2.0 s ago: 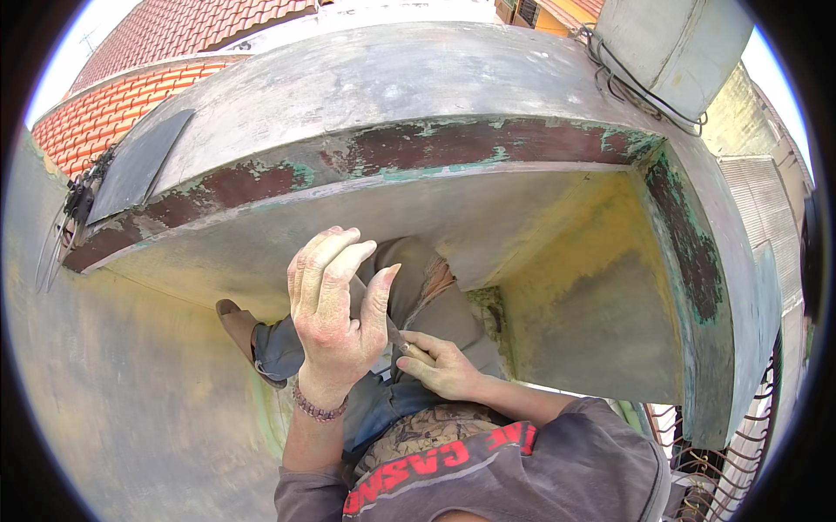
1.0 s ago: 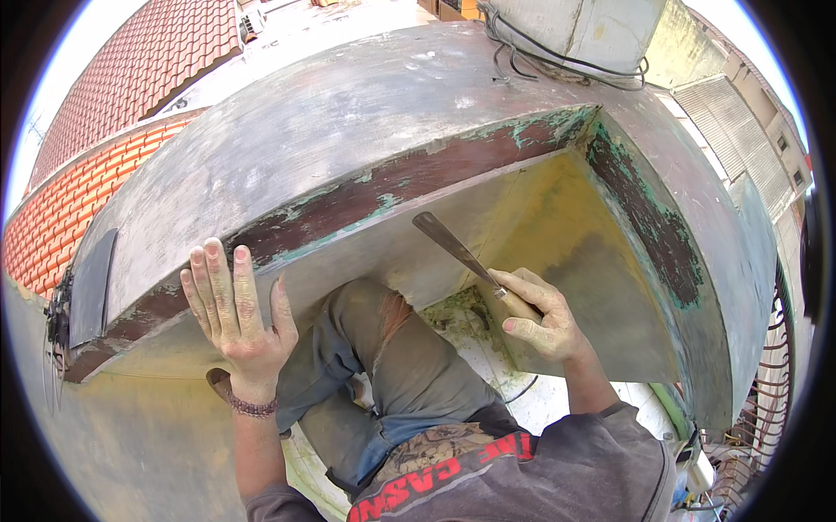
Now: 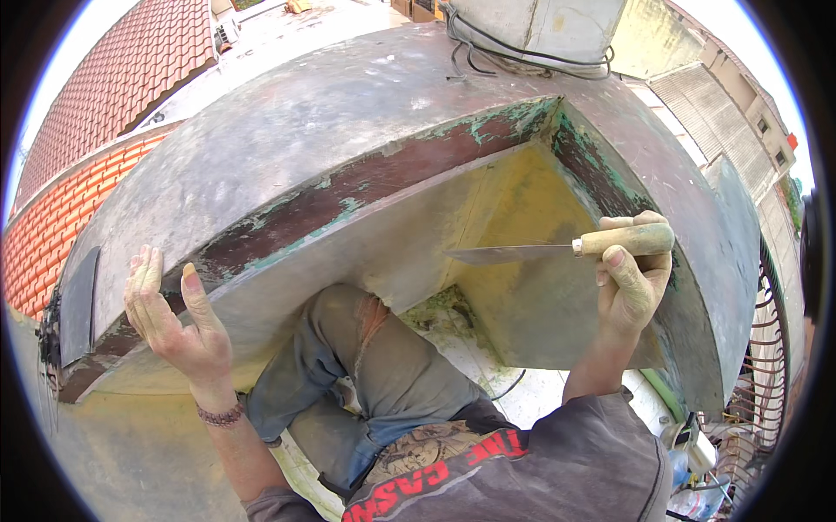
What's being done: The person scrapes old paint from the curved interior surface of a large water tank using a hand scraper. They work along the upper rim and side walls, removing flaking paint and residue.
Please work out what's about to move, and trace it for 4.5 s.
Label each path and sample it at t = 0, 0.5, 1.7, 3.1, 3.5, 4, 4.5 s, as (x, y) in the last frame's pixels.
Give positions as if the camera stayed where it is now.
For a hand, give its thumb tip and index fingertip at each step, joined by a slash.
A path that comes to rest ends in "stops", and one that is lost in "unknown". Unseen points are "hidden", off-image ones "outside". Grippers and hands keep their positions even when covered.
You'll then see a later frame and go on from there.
metal paint scraper with wooden handle: (564, 248) (605, 130) (582, 131) (533, 141) (546, 133) (539, 132) (582, 120)
left hand: (185, 269)/(157, 250) (166, 256)/(160, 255) (155, 248)/(157, 256) (163, 252)/(167, 256) stops
right hand: (613, 250)/(636, 217) (729, 129)/(692, 106) (698, 110)/(666, 135) (677, 95)/(635, 151) (678, 81)/(632, 152) (664, 71)/(629, 140) (706, 81)/(678, 146)

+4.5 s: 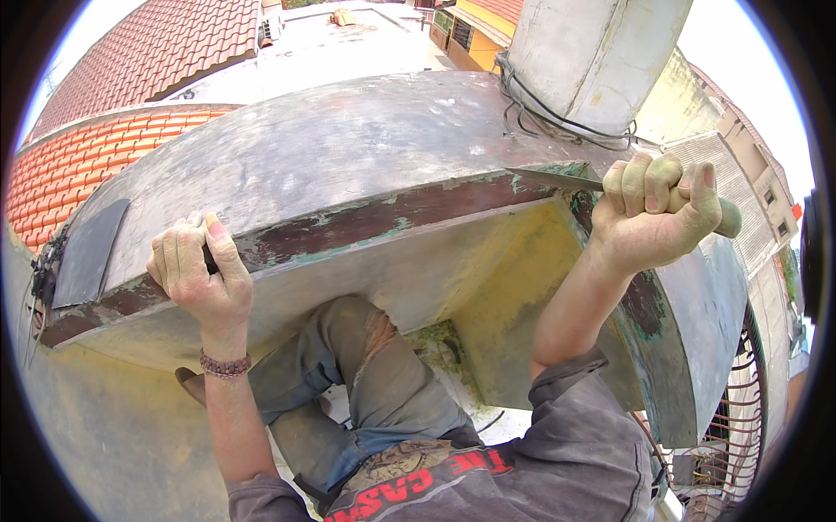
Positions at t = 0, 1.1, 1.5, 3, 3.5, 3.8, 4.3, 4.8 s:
metal paint scraper with wooden handle: (604, 187) (592, 188) (594, 187) (590, 166) (593, 189) (596, 192) (574, 189) (570, 195)
right hand: (702, 166)/(673, 214) (668, 151)/(654, 193) (660, 148)/(646, 193) (627, 114)/(624, 171) (610, 134)/(625, 162) (608, 128)/(618, 161) (594, 133)/(603, 156) (579, 140)/(597, 170)

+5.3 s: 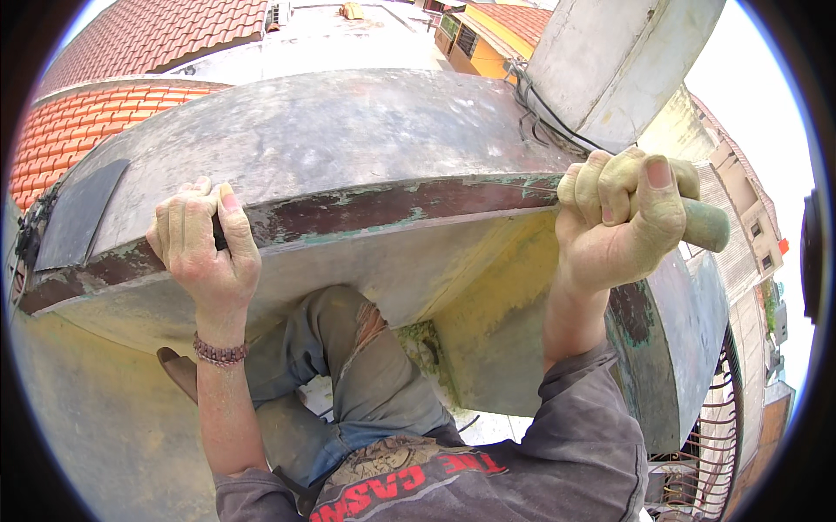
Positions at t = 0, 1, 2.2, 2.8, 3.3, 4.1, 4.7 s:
metal paint scraper with wooden handle: (594, 202) (569, 213) (558, 218) (554, 220) (559, 220) (541, 213) (546, 214)
right hand: (642, 151)/(634, 195) (659, 187)/(633, 231) (641, 194)/(633, 235) (647, 202)/(634, 237) (646, 197)/(618, 231) (637, 194)/(628, 232) (623, 195)/(617, 232)

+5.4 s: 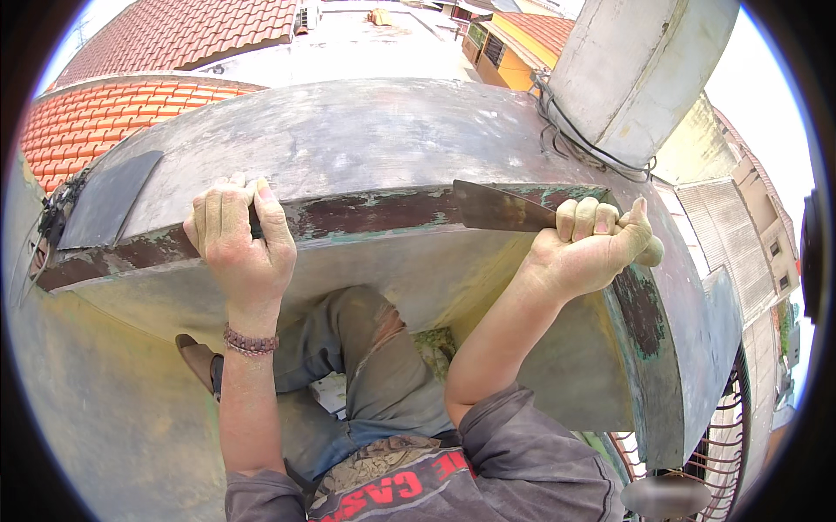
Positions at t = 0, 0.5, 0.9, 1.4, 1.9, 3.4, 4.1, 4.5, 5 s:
metal paint scraper with wooden handle: (553, 219) (561, 218) (564, 215) (578, 209) (602, 205) (340, 369) (333, 355) (332, 357) (356, 345)
left hand: (263, 186)/(259, 186) (266, 185)/(262, 189) (265, 184)/(262, 192) (263, 188)/(257, 189) (263, 188)/(259, 188) (313, 407)/(317, 395) (334, 413)/(325, 393) (345, 425)/(333, 389) (286, 359)/(286, 344)
right hand: (637, 201)/(623, 234) (645, 193)/(624, 229) (656, 188)/(633, 229) (637, 174)/(622, 211) (649, 178)/(634, 220) (343, 383)/(323, 357) (334, 346)/(310, 325) (328, 347)/(307, 323) (328, 354)/(311, 336)

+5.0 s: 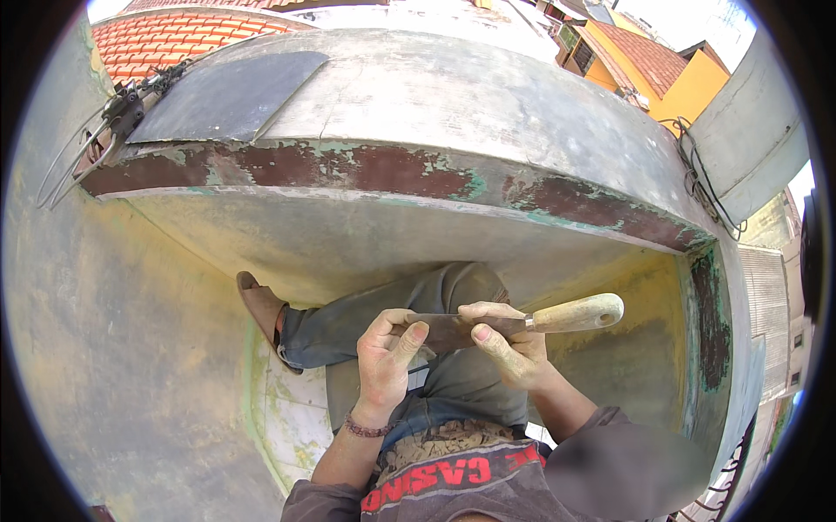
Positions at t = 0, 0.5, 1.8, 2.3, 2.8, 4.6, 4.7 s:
metal paint scraper with wooden handle: (509, 325) (487, 325) (573, 247) (550, 243) (547, 240) (546, 241) (564, 265)
left hand: (422, 327)/(417, 309) (397, 338)/(394, 335) (378, 183)/(363, 145) (381, 170)/(375, 137) (384, 160)/(378, 138) (381, 159)/(379, 137) (389, 166)/(386, 141)
right hand: (478, 330)/(463, 307) (451, 342)/(434, 320) (503, 216)/(512, 181) (482, 216)/(490, 189) (490, 210)/(502, 182) (495, 211)/(508, 188) (502, 219)/(513, 198)

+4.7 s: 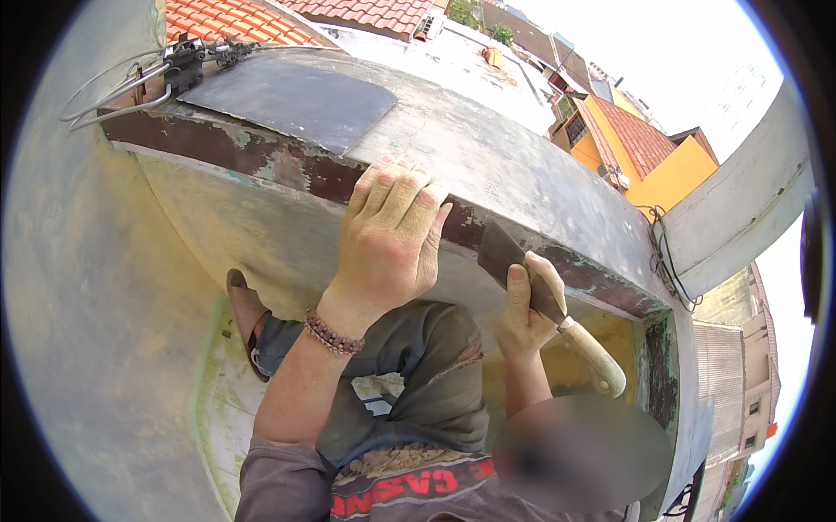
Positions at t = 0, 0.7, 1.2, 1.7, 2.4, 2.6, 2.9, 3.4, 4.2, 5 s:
metal paint scraper with wooden handle: (551, 308) (546, 292) (551, 297) (547, 289) (561, 311) (557, 297) (555, 293) (559, 307) (542, 313) (531, 305)
left hand: (441, 207)/(444, 187) (440, 200)/(440, 184) (440, 200)/(444, 184) (436, 199)/(443, 183) (438, 196)/(442, 184) (437, 194)/(435, 182) (435, 195)/(440, 180) (436, 196)/(441, 183) (434, 194)/(440, 183) (427, 192)/(435, 186)
right hand: (508, 266)/(521, 252) (509, 253)/(523, 237) (509, 254)/(522, 237) (510, 253)/(521, 236) (520, 275)/(535, 259) (518, 266)/(533, 250) (519, 266)/(535, 250) (524, 271)/(540, 256) (506, 278)/(519, 263) (500, 273)/(513, 258)

